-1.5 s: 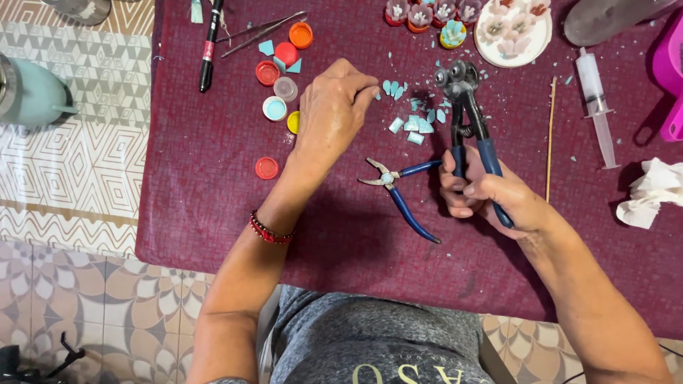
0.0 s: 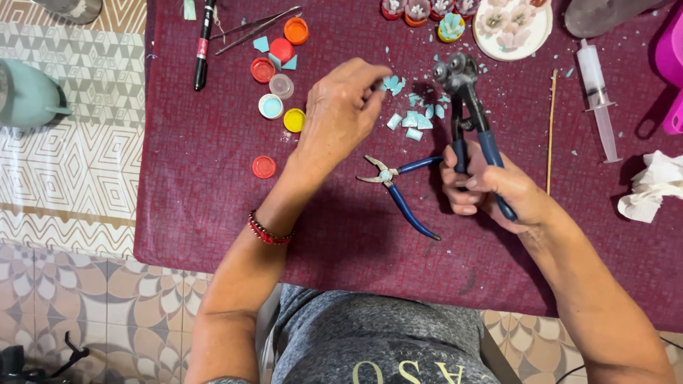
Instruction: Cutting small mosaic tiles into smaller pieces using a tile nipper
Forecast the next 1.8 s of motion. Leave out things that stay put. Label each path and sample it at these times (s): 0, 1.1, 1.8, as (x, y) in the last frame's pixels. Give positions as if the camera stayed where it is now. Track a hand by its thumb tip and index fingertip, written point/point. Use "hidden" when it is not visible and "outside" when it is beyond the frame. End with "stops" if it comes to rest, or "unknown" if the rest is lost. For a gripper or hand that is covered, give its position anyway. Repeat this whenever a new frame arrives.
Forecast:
wheeled tile nipper with blue handles: (470, 119) (521, 98) (463, 129)
small light blue tile piece: (394, 122) hidden (414, 92)
left hand: (380, 91)/(388, 74) (426, 134)/(425, 121) (414, 97)/(421, 88)
right hand: (474, 193)/(453, 165) (485, 172)/(477, 137) (455, 191)/(448, 172)

